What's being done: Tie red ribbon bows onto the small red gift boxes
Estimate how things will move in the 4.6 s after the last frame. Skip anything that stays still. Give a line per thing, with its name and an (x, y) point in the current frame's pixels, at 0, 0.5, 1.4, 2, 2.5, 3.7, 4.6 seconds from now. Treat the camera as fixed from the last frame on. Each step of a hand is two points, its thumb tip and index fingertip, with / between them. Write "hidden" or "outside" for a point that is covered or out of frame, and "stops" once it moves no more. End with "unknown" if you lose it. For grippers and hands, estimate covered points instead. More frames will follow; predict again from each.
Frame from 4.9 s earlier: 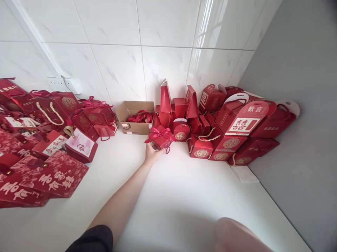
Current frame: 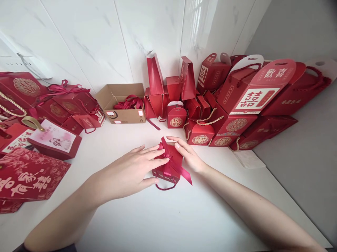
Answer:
small red gift box with ribbon bow: (168, 165) (168, 164) (167, 165) (168, 164) (169, 160) (159, 161) (161, 162)
left hand: (160, 179)/(172, 164) (158, 179)/(172, 163) (160, 179)/(171, 164) (160, 179)/(170, 164) (151, 157)/(157, 133) (159, 152)/(152, 155) (167, 154)/(151, 152)
right hand: (176, 144)/(167, 138) (178, 147)/(168, 154) (172, 157)/(163, 155) (179, 144)/(169, 145) (188, 135)/(183, 138) (173, 153)/(179, 169) (183, 186)/(195, 193)

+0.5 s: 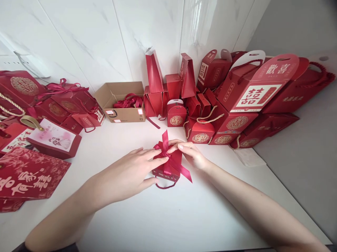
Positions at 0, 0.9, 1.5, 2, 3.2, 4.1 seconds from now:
small red gift box with ribbon bow: (168, 162) (167, 163) (168, 162) (169, 159) (159, 160) (160, 160)
left hand: (158, 178)/(172, 162) (160, 178)/(170, 163) (160, 178)/(170, 163) (151, 156)/(157, 131) (159, 151)/(152, 154) (167, 153)/(151, 151)
right hand: (177, 145)/(168, 153) (171, 155)/(163, 153) (178, 143)/(169, 143) (188, 133)/(183, 137) (173, 151)/(179, 167) (182, 185)/(194, 192)

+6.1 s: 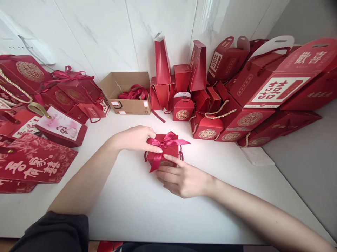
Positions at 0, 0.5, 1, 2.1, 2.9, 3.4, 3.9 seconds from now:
small red gift box with ribbon bow: (165, 152) (165, 152) (164, 153) (161, 155) (157, 157) (146, 171) (134, 150)
left hand: (163, 151)/(147, 146) (159, 165)/(156, 149) (156, 164)/(154, 152) (164, 148)/(142, 144) (137, 150)/(143, 133) (157, 192)/(133, 149) (135, 168)/(112, 147)
right hand: (165, 185)/(159, 181) (182, 140)/(183, 133) (180, 147)/(180, 138) (181, 153)/(175, 144) (178, 155)/(173, 146) (179, 157)/(173, 151) (178, 153)/(173, 151)

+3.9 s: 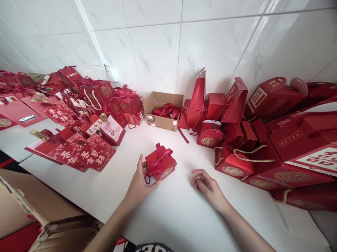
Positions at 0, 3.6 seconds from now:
small red gift box with ribbon bow: (160, 164) (135, 125)
left hand: (157, 180)/(144, 155) (154, 134)/(154, 133)
right hand: (198, 179)/(193, 175) (255, 161)/(249, 164)

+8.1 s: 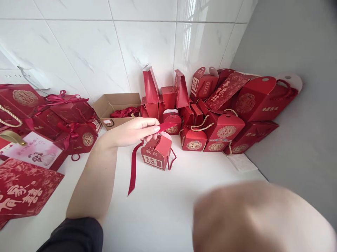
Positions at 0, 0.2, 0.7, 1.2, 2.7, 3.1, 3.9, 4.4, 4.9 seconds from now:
red satin ribbon: (135, 155) (137, 165) (135, 166) (134, 168) (226, 132) (187, 161) (174, 176) (176, 171) (183, 158)
left hand: (161, 129)/(157, 138) (166, 134)/(161, 142) (170, 137)/(161, 145) (168, 137)/(163, 143) (145, 114)/(159, 102) (153, 121)/(151, 124) (157, 122)/(146, 131) (153, 124)/(142, 124) (170, 135)/(173, 134)

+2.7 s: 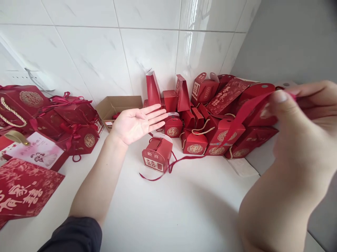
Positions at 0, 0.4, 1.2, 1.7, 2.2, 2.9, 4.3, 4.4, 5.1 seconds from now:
red satin ribbon: (227, 137) (189, 164) (176, 179) (179, 174) (186, 161) (170, 158) (168, 153) (168, 156) (172, 171)
left hand: (148, 117)/(162, 106) (156, 124)/(154, 127) (160, 125)/(149, 134) (156, 126)/(146, 127) (174, 138)/(176, 138) (177, 138)/(182, 141) (169, 152)/(164, 155) (166, 163)/(164, 161) (168, 174)/(170, 177)
right hand: (284, 95)/(282, 94) (194, 122)/(194, 124) (163, 151)/(162, 159) (169, 138)/(166, 138) (199, 134)/(207, 136) (192, 123)/(189, 118) (169, 158)/(168, 164) (169, 165)/(165, 169) (176, 181)/(171, 182)

